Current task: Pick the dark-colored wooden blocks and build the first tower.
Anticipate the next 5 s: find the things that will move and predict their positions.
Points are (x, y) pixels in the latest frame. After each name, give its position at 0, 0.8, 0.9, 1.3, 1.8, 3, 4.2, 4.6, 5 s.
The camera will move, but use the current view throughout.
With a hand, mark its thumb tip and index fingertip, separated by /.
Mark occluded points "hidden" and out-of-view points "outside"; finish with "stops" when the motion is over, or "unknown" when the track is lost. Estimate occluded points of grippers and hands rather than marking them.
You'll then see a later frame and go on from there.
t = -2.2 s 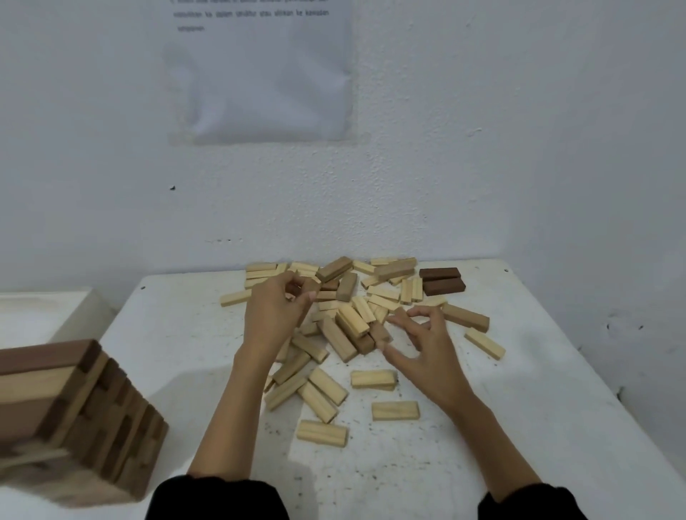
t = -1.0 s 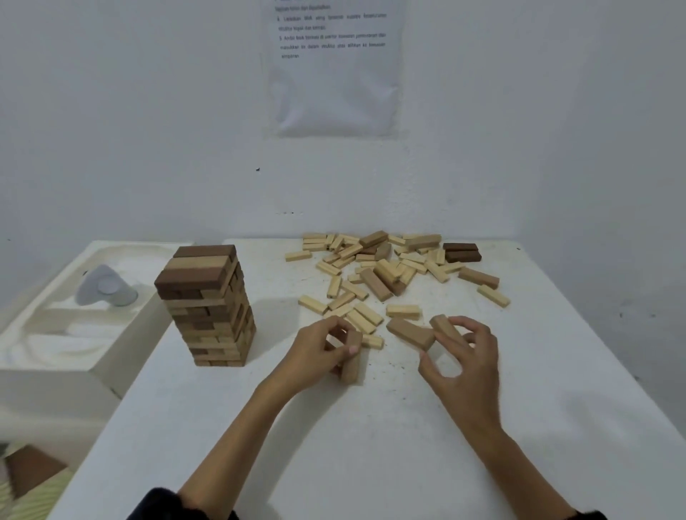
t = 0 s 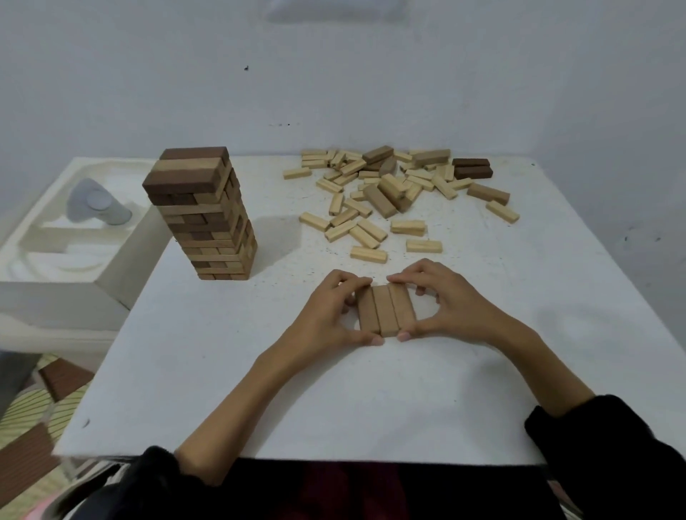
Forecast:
medium brown wooden block: (368, 311) (371, 313) (370, 312) (369, 313) (326, 232) (163, 157) (161, 161) stops
medium brown wooden block: (385, 310) (389, 313) (388, 312) (387, 314) (349, 232) (182, 155) stops
medium brown wooden block: (403, 308) (408, 312) (407, 312) (406, 313) (372, 231) (203, 153) stops
left hand: (384, 341)/(375, 275) (388, 344)/(385, 283) (388, 345)/(385, 286) (389, 345)/(386, 288) (345, 263)/(350, 202) (165, 173)/(185, 135) (167, 178)/(193, 131) (183, 128)/(202, 91) (334, 166)/(340, 145)
right hand: (393, 335)/(384, 274) (400, 342)/(395, 280) (401, 339)/(392, 282) (394, 341)/(387, 287) (357, 262)/(354, 201) (183, 170)/(192, 131) (196, 172)/(207, 119) (253, 138)/(257, 91) (376, 165)/(375, 138)

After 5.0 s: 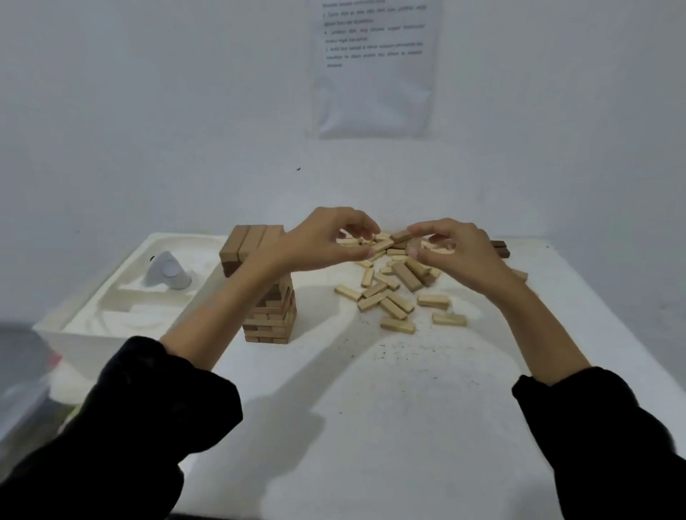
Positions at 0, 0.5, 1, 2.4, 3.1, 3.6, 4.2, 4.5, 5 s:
tan wooden block: (406, 276) (406, 276) (408, 275) (401, 273) (411, 271) (415, 359) (426, 369) (427, 363) (430, 353)
dark brown wooden block: (502, 253) (502, 253) (502, 253) (486, 251) (448, 259) (441, 370) (445, 375) (443, 370) (440, 368)
medium brown wooden block: (424, 277) (424, 277) (424, 277) hidden (465, 262) (469, 370) (468, 373) (462, 375) (457, 374)
left hand: (373, 251)/(377, 234) (414, 295)/(409, 271) (419, 284)/(401, 258) (411, 286)/(401, 255) (416, 289)/(414, 253) (419, 393)/(425, 324) (446, 407)/(443, 338) (446, 404)/(445, 331) (473, 397)/(440, 334)
right hand: (407, 250)/(406, 229) (444, 310)/(443, 292) (416, 278)/(430, 268) (470, 253)/(484, 246) (439, 277)/(445, 240) (439, 393)/(431, 326) (461, 399)/(451, 341) (456, 405)/(449, 338) (467, 365)/(449, 344)

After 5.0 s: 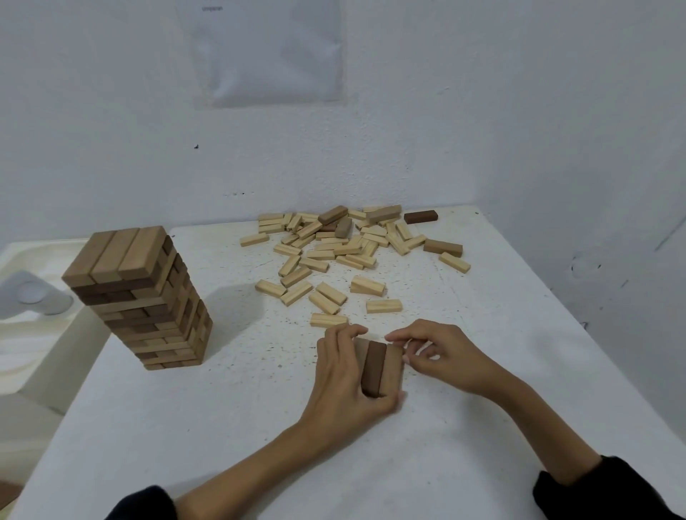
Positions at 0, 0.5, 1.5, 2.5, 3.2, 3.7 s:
tan wooden block: (360, 354) (361, 352) (350, 352) (352, 354) (279, 254) (136, 205)
dark brown wooden block: (373, 368) (357, 367) (352, 368) (354, 369) (283, 271) (139, 219)
medium brown wooden block: (391, 371) (366, 388) (355, 387) (359, 388) (285, 293) (134, 238)
left hand: (408, 394)/(371, 329) (346, 397)/(369, 308) (358, 404)/(314, 326) (354, 403)/(353, 338) (266, 309)/(280, 246) (109, 252)/(133, 194)
right hand: (402, 355)/(383, 337) (375, 402)/(364, 333) (377, 411)/(381, 317) (364, 408)/(355, 340) (294, 311)/(286, 244) (143, 253)/(141, 191)

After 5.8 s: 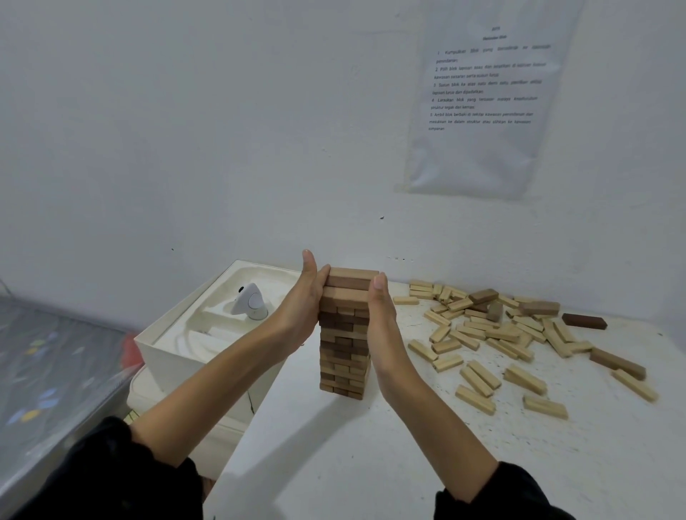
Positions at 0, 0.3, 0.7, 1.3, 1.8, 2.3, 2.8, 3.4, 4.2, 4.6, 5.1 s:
brown wooden block: (483, 296) (483, 296) hidden hidden hidden hidden hidden (481, 420) (464, 427) (474, 440) (476, 434)
grayish brown wooden block: (494, 310) (494, 310) hidden hidden hidden (503, 298) (509, 331) (502, 428) (497, 431) (497, 429) (495, 436)
tan wooden block: (539, 308) (539, 308) (539, 308) (539, 308) (539, 306) (549, 308) (561, 359) (547, 450) (564, 472) (558, 463) (552, 452)
left hand: (315, 247)/(336, 268) (307, 231)/(320, 242) (431, 243)/(431, 230) (517, 313)/(514, 309) (503, 304)/(494, 298) (503, 302)/(503, 295) (516, 343)/(519, 320) (511, 428)/(509, 400) (461, 447)/(474, 398) (459, 434)/(484, 392) (486, 468)/(486, 399)
right hand: (376, 274)/(375, 264) (392, 269)/(390, 258) (482, 276)/(492, 243) (568, 332)/(564, 315) (543, 316)/(533, 296) (541, 313)/(541, 299) (548, 347)/(554, 341) (514, 445)/(527, 408) (521, 426)/(488, 404) (483, 440)/(485, 391) (551, 491)/(523, 410)

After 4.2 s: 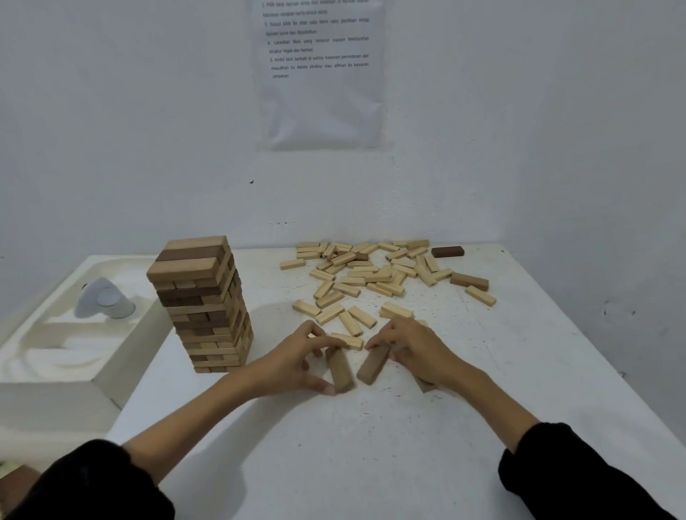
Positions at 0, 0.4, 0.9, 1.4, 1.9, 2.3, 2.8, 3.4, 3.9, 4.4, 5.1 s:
brown wooden block: (340, 369) (348, 377) (350, 371) (357, 368) (356, 367) (352, 369) (328, 297) (227, 229) (167, 245) (173, 251) (173, 250)
grayish brown wooden block: (373, 363) (368, 362) (368, 368) (372, 368) (371, 368) (367, 369) (347, 296) (244, 227) (183, 243) (187, 248) (188, 250)
tan wooden block: (424, 382) (420, 375) (415, 368) (389, 369) (388, 369) (385, 369) (367, 296) (265, 226) (202, 240) (206, 246) (207, 247)
left hand: (338, 387)/(349, 340) (337, 376)/(353, 332) (360, 398)/(360, 338) (366, 393)/(368, 337) (370, 390)/(368, 337) (367, 393)/(367, 339) (345, 323)/(346, 272) (235, 248)/(254, 210) (164, 265)/(191, 226) (167, 268)/(194, 231) (172, 276)/(191, 218)
right hand: (391, 354)/(362, 342) (354, 375)/(356, 331) (412, 400)/(392, 339) (385, 396)/(377, 338) (377, 394)/(373, 334) (369, 395)/(367, 342) (351, 324)/(348, 270) (242, 248)/(249, 206) (178, 258)/(190, 221) (182, 263)/(192, 222) (194, 274)/(207, 220)

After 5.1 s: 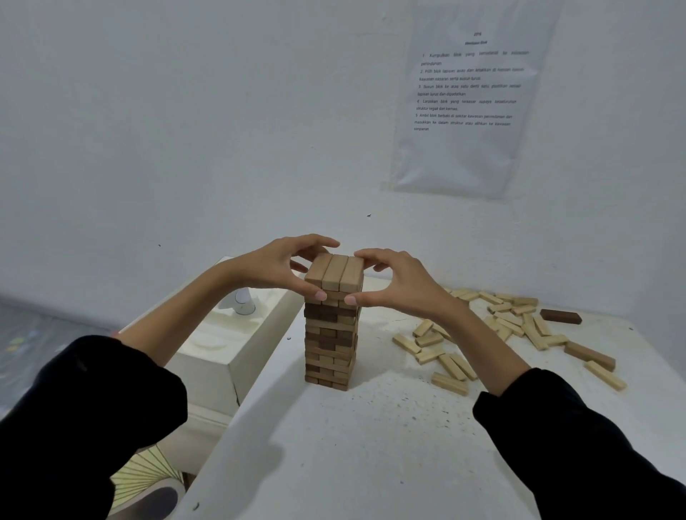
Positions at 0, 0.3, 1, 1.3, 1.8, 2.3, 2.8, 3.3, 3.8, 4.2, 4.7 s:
medium brown wooden block: (590, 355) (590, 355) (590, 355) (590, 355) (590, 355) (590, 355) (590, 355) (590, 355) (590, 339) (566, 325) (579, 320)
dark brown wooden block: (561, 316) (561, 316) (561, 316) (561, 316) (561, 316) (561, 316) (561, 316) (561, 316) (561, 316) (557, 314) (577, 305)
left hand: (327, 294)/(341, 245) (332, 293)/(344, 246) (331, 295)/(345, 258) (331, 298)/(348, 252) (392, 238)/(394, 217) (491, 299)/(488, 289) (458, 302)/(462, 296) (454, 294)/(455, 293) (462, 292)/(453, 291) (462, 291)/(456, 288) (471, 299)/(474, 289)
right hand: (341, 295)/(351, 249) (340, 292)/(351, 248) (339, 293)/(347, 255) (342, 290)/(352, 242) (437, 270)/(435, 234) (522, 306)/(518, 285) (534, 340)/(529, 323) (555, 325)/(548, 312) (575, 343)/(574, 329) (557, 332)/(549, 319) (563, 322)/(571, 308)

